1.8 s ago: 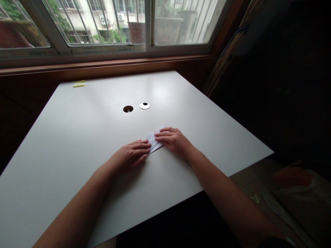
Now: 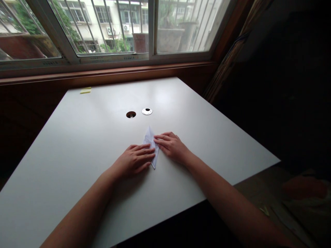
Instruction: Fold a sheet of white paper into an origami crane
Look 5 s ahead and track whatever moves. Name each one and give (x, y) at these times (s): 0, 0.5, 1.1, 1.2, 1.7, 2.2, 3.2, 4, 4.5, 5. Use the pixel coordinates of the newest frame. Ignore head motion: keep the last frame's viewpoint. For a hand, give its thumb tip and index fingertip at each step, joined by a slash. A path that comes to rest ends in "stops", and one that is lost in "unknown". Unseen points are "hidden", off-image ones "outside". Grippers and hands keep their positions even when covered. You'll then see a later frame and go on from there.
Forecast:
folded white origami paper: (152, 144) (151, 142) (153, 141) (153, 141) (154, 141) (147, 141) (148, 135) stops
left hand: (148, 163)/(157, 157) (150, 165)/(155, 148) (145, 161)/(154, 149) (143, 158)/(154, 149) (140, 154)/(150, 151) (137, 147)/(143, 145) (136, 143)/(138, 135) (127, 135)/(127, 136) (130, 136)/(130, 135) (136, 144)/(138, 135)
right hand: (160, 146)/(153, 141) (159, 147)/(152, 142) (162, 141)/(158, 137) (164, 141)/(159, 137) (162, 128)/(161, 128) (152, 144)/(149, 140) (157, 133)/(153, 134) (165, 119)/(153, 124) (161, 132)/(156, 130) (162, 133)/(158, 132)

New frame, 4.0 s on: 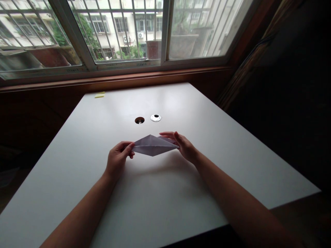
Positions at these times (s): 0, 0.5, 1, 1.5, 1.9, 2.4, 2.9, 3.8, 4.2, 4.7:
folded white origami paper: (153, 145) (155, 144) (155, 146) (152, 139) (150, 134) (155, 147) (156, 152) (151, 147) (154, 150) (158, 144)
left hand: (133, 145)/(133, 145) (136, 147)/(136, 144) (142, 156)/(144, 145) (135, 147)/(138, 145) (133, 143)/(138, 148) (149, 158)/(150, 156) (151, 165)/(144, 141) (148, 160)/(138, 139) (151, 166)/(141, 141) (150, 164)/(143, 141)
right hand: (174, 132)/(161, 135) (169, 144)/(164, 141) (169, 145)/(166, 144) (168, 132)/(162, 135) (168, 135)/(164, 137) (162, 139)/(162, 144) (163, 145)/(162, 147) (156, 147)/(160, 131) (156, 148)/(165, 127) (160, 142)/(172, 124)

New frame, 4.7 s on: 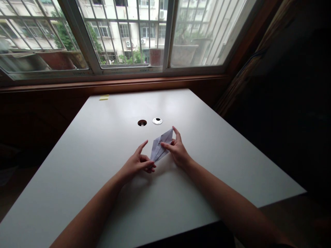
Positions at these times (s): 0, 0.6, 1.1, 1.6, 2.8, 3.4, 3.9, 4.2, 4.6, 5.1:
folded white origami paper: (161, 145) (164, 142) (164, 142) (163, 141) (152, 144) (153, 145) (155, 149) (157, 151) (154, 152) (154, 151)
left hand: (154, 162)/(147, 142) (147, 152)/(148, 150) (154, 160)/(151, 163) (152, 157)/(149, 159) (143, 148)/(144, 148) (142, 149)/(148, 151) (139, 149)/(144, 157) (147, 158)/(148, 155) (146, 158)/(150, 156) (148, 159)/(152, 156)
right hand: (163, 144)/(173, 128) (167, 139)/(178, 127) (167, 139)/(177, 127) (167, 139)/(177, 127) (167, 141)/(173, 126) (158, 156)/(156, 149) (165, 154)/(159, 150) (166, 153)/(158, 151) (162, 155)/(157, 156) (160, 157)/(156, 155)

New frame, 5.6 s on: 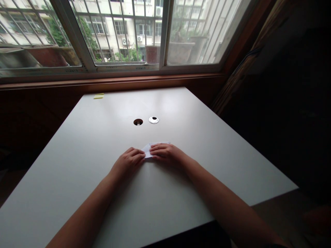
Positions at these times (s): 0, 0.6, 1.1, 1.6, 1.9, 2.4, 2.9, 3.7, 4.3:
left hand: (144, 160)/(147, 158) (141, 156)/(142, 158) (146, 161)/(147, 161) (147, 166)/(151, 164) (150, 167)/(150, 166) (148, 164)/(146, 165) (146, 163)/(145, 166) (148, 166)/(151, 161) (146, 165)/(144, 165)
right hand: (155, 158)/(150, 156) (154, 153)/(152, 154) (153, 151)/(155, 153) (157, 151)/(158, 152) (157, 155)/(158, 155) (156, 153)/(157, 154) (156, 153)/(158, 153) stops

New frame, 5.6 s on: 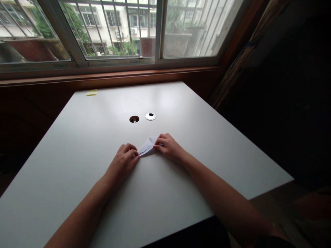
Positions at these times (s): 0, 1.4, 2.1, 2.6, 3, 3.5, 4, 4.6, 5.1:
folded white origami paper: (148, 146) (153, 149) (153, 148) (153, 150) (153, 150) (153, 151) (152, 151) (153, 148) (153, 148)
left hand: (139, 156)/(139, 157) (147, 166)/(155, 161) (146, 169)/(155, 163) (138, 169)/(153, 165) (142, 170)/(154, 168) (140, 171)/(151, 174) (135, 168)/(152, 166) (143, 168)/(155, 161) (143, 168)/(155, 161)

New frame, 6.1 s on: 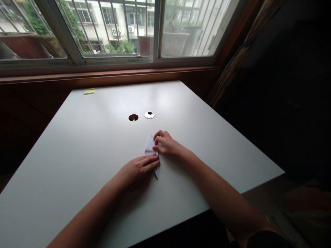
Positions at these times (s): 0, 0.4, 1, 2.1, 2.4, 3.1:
left hand: (151, 171)/(161, 164) (150, 171)/(160, 164) (148, 166)/(152, 165) (149, 166)/(155, 160) (150, 166)/(155, 161) (150, 164)/(156, 158)

